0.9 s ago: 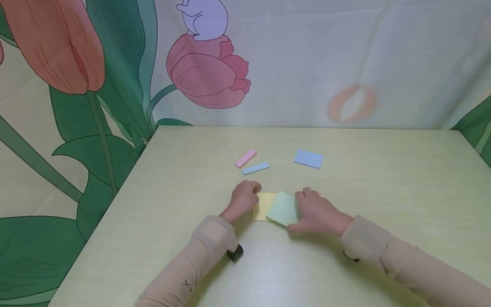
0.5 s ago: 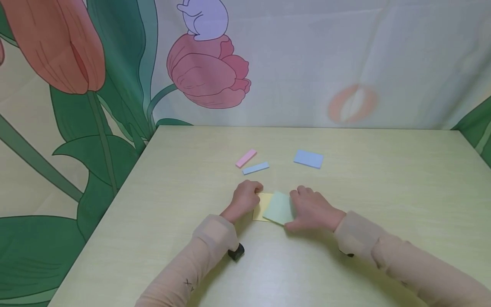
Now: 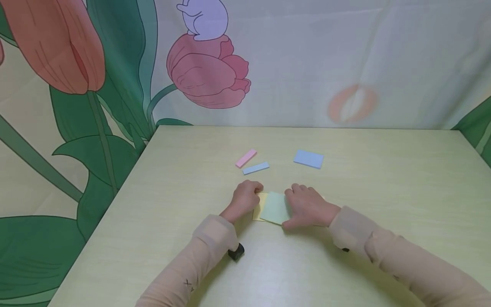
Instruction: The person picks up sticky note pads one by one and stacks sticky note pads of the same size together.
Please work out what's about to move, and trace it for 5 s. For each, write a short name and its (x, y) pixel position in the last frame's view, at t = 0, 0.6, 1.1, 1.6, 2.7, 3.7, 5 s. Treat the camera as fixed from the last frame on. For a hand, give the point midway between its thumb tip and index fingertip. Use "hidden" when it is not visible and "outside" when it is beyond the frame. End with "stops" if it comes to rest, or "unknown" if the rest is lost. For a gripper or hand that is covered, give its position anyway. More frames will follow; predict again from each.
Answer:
left hand: (251, 188) (251, 188) (249, 187) (248, 191) (251, 192) (249, 212) (249, 188)
right hand: (277, 206) (274, 204) (275, 188) (280, 191) (278, 187) (275, 198) (275, 193)

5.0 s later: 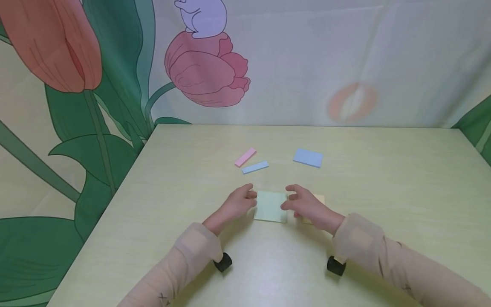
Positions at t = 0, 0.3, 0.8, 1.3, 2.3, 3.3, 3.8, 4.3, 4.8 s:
left hand: (248, 187) (249, 188) (249, 188) (246, 209) (247, 212) (248, 204) (256, 187) (268, 174) (274, 166)
right hand: (274, 192) (273, 191) (274, 192) (281, 213) (281, 215) (288, 194) (292, 182) (296, 174) (300, 165)

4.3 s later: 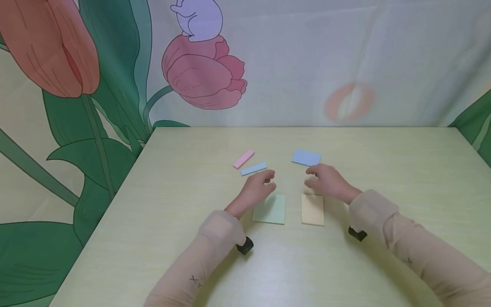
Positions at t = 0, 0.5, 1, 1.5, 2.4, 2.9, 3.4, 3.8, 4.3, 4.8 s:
wide blue sticky note pad: (307, 159) (307, 159) (307, 159) (306, 159) (308, 161) (309, 166) (310, 171) (311, 174) (311, 178) (312, 178)
left hand: (266, 175) (272, 167) (278, 165) unknown
right hand: (294, 174) (297, 166) (304, 160) (308, 155) (310, 156) (311, 160) (311, 165) (311, 169) (312, 173) (311, 174)

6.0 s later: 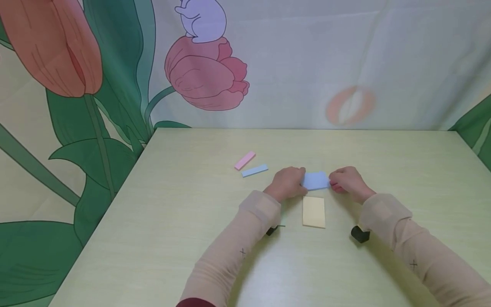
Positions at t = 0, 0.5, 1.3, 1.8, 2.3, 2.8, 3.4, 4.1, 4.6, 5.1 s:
wide blue sticky note pad: (315, 181) (315, 179) (313, 187) (311, 195) (312, 203) (313, 206) (313, 208) stops
pale orange sticky note pad: (314, 211) (314, 211) (314, 211) (314, 211) (314, 211) (314, 211) (314, 211) (314, 211) (314, 211) (326, 221)
left hand: (292, 181) (294, 182) (293, 192) (291, 200) (293, 208) (298, 213) (298, 216) (285, 210) stops
right hand: (316, 174) (317, 175) (318, 177) (319, 177) (319, 178) (319, 179) (319, 181) (321, 195) (316, 202) (314, 204)

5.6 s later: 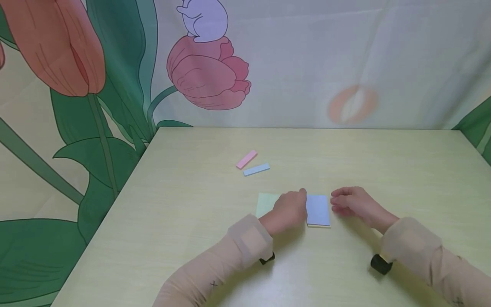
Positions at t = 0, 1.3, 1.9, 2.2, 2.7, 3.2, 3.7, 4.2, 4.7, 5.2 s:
left hand: (290, 201) (296, 201) (299, 211) (299, 213) (299, 211) (293, 221) (293, 217) (291, 216) (296, 199) (298, 191)
right hand: (316, 194) (317, 194) (315, 206) (315, 209) (314, 207) (318, 217) (315, 217) (315, 217) (318, 217) (314, 215)

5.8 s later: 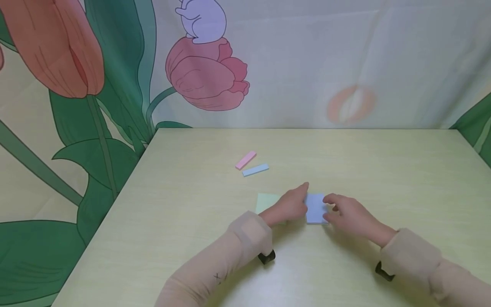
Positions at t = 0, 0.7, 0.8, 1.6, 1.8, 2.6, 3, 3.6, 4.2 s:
left hand: (294, 189) (292, 192) (292, 192) (293, 191) (293, 191) (293, 208) stops
right hand: (309, 204) (312, 196) (312, 195) (319, 184) (320, 185) (319, 196) (318, 197) unknown

